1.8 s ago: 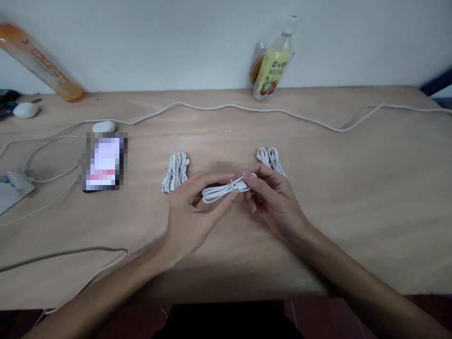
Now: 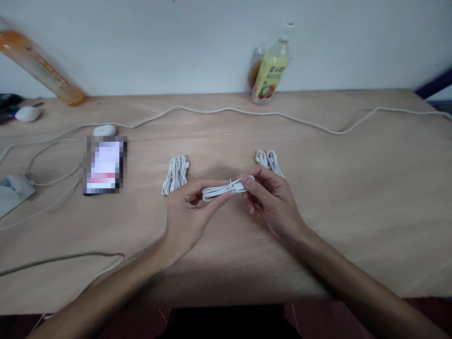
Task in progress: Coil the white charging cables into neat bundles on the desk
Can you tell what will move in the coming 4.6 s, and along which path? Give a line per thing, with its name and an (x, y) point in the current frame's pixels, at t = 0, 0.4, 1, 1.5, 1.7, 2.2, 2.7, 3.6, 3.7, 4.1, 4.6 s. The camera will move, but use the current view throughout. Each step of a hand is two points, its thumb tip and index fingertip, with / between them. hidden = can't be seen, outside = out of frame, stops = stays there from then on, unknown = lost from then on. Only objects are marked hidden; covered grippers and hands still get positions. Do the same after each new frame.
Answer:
white coiled charging cable: (228, 188) (229, 188) (228, 189) (227, 189) (228, 186) (233, 177) (236, 184) (267, 164) (286, 151) (276, 163) (269, 166)
left hand: (236, 192)/(232, 184) (235, 192)/(233, 184) (235, 192)/(232, 185) (235, 190)/(233, 184) (234, 190)/(231, 181) (231, 186)/(230, 180) (230, 183)/(237, 196) (242, 194)/(248, 198) (242, 194)/(247, 199) (243, 196)/(247, 198) (243, 199)/(247, 200)
right hand: (240, 175)/(243, 187) (239, 175)/(241, 187) (238, 175)/(237, 186) (239, 175)/(236, 185) (237, 176)/(238, 185) (244, 171)/(238, 167) (239, 170)/(246, 175) (261, 158)/(257, 153) (276, 146)/(275, 142) (271, 158)/(269, 155) (265, 161)/(267, 155)

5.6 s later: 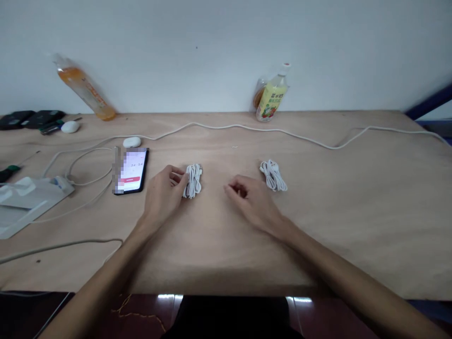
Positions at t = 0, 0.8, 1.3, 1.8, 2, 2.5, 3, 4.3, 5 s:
white coiled charging cable: (192, 181) (192, 181) (191, 182) (194, 178) (213, 178) (223, 197) (226, 197) (231, 179) (230, 177)
left hand: (186, 176)/(184, 178) (187, 177)/(186, 181) (182, 177)/(185, 183) (185, 177)/(186, 183) (187, 176)/(187, 183) (202, 176)/(188, 173) (206, 169)/(199, 163) (233, 182)/(231, 180) (232, 184)/(224, 182)
right hand: (225, 188)/(230, 195) (196, 178)/(199, 179) (190, 169)/(197, 170) (191, 162)/(199, 174) (209, 161)/(217, 172) (220, 179)/(224, 190) (225, 179)/(227, 191) (230, 185)/(235, 183) (233, 181)/(236, 187)

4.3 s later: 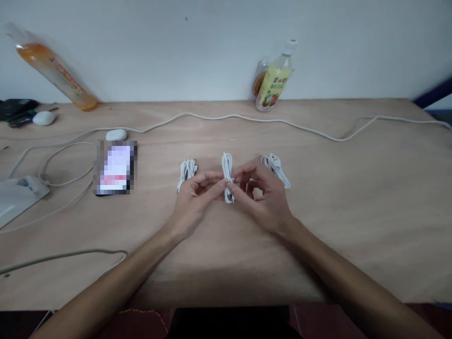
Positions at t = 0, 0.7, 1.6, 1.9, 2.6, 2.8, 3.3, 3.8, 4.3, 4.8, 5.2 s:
left hand: (230, 181)/(228, 179) (229, 183)/(220, 181) (235, 187)/(231, 170) (229, 180)/(233, 170) (229, 179)/(231, 173) (229, 180)/(230, 174) (233, 184)/(228, 175) (234, 184)/(231, 178) (235, 186)/(232, 180) (226, 177)/(224, 174) (226, 178)/(224, 178)
right hand: (227, 184)/(232, 181) (230, 179)/(234, 186) (236, 178)/(238, 185) (235, 178)/(230, 178) (232, 180)/(236, 185) (234, 180)/(236, 185) (234, 179)/(227, 182) (236, 183)/(236, 190) (235, 184)/(233, 188) (232, 183)/(226, 184) (231, 183)/(229, 184)

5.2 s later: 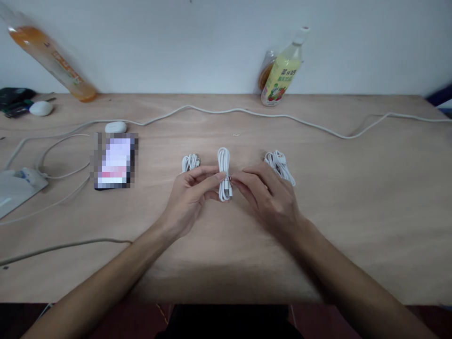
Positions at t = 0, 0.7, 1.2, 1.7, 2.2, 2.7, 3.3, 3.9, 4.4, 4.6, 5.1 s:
left hand: (230, 174)/(227, 174) (231, 174)/(228, 173) (233, 175)/(229, 172) (232, 175)/(230, 172) (235, 180)/(232, 174) (231, 174)/(232, 174) (231, 175)/(230, 172) (235, 176)/(235, 175) (235, 182)/(232, 176) (237, 185)/(232, 177) (231, 178)/(234, 175)

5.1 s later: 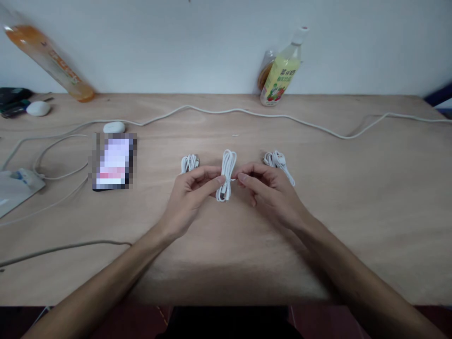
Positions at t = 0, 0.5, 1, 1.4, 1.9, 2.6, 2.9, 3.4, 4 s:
white coiled charging cable: (227, 175) (225, 175) (222, 183) (229, 198) (227, 196) (226, 201) stops
white twist tie: (234, 179) (232, 178) (238, 170) (231, 174) (230, 176) (228, 178) (229, 183) stops
left hand: (231, 179)/(234, 176) (226, 176)/(229, 179) (221, 157)/(242, 170) (220, 169)/(232, 165) (234, 181)/(234, 205) (217, 174)/(229, 189) (231, 178)/(235, 192) (229, 183)/(234, 186) (229, 182)/(230, 189)

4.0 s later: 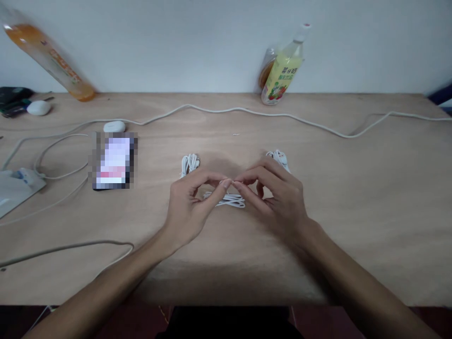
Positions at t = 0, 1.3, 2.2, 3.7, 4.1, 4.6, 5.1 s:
right hand: (235, 181)/(236, 187) (233, 178)/(244, 196) (235, 180)/(235, 188) (230, 176)/(237, 191) (233, 178)/(237, 191) (228, 185)/(227, 186) (234, 182)/(227, 187)

